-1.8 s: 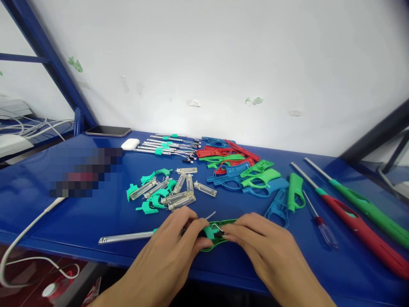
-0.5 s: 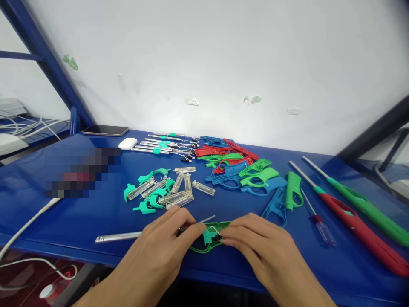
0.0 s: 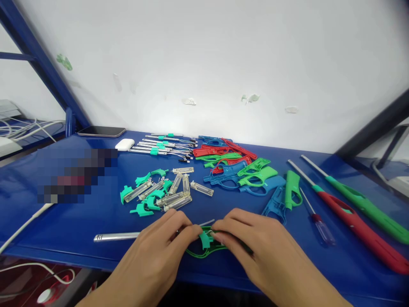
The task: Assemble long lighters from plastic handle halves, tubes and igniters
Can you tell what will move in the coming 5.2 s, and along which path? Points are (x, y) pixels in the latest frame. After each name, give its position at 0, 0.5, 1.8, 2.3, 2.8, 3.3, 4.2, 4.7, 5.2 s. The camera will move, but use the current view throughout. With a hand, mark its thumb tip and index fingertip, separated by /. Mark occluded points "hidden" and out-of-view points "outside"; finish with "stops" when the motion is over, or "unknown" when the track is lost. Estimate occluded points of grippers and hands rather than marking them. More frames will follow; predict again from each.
left hand: (182, 242)/(203, 237) (181, 242)/(204, 238) (173, 253)/(207, 237) (195, 251)/(205, 243) (180, 245)/(204, 235) (166, 231)/(183, 231) (178, 234)/(195, 222) (180, 233)/(199, 232) (182, 234)/(196, 238)
right hand: (217, 234)/(209, 240) (225, 236)/(211, 241) (226, 250)/(214, 250) (225, 249)/(216, 256) (222, 252)/(217, 238) (223, 250)/(215, 233) unknown

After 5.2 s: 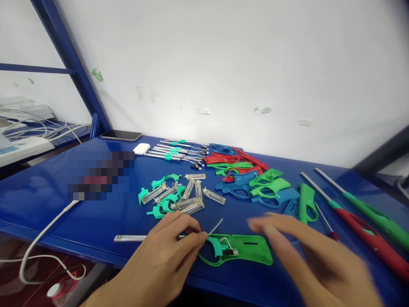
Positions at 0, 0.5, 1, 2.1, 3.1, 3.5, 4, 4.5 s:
clear plastic fuel tank: (214, 196) (214, 196) (214, 196) (214, 196) (218, 177) (216, 179) (214, 184) (210, 188)
left hand: (196, 238)/(211, 244) (198, 236)/(211, 239) (199, 238)/(208, 241) (169, 193)/(179, 195) (171, 188)/(167, 184) (173, 183)/(167, 183) (182, 168)/(184, 176) (195, 171)/(188, 177)
right hand: (249, 231)/(241, 214) (225, 228)/(222, 235) (228, 231)/(225, 241) (223, 202)/(217, 197) (217, 178)/(220, 181) (216, 180)/(216, 181) (215, 189)/(208, 189) (208, 191)/(199, 184)

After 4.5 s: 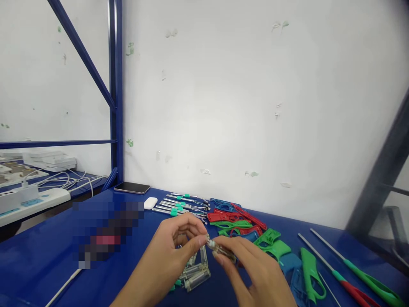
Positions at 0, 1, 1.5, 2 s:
clear plastic fuel tank: (221, 250) (220, 249) (218, 255) (232, 247)
left hand: (212, 234)/(205, 238) (208, 238)/(182, 244) (214, 246)/(181, 252) (218, 245)/(202, 246)
right hand: (219, 253)/(212, 245) (221, 253)/(211, 241) (237, 256)/(210, 240) (235, 251)/(223, 246)

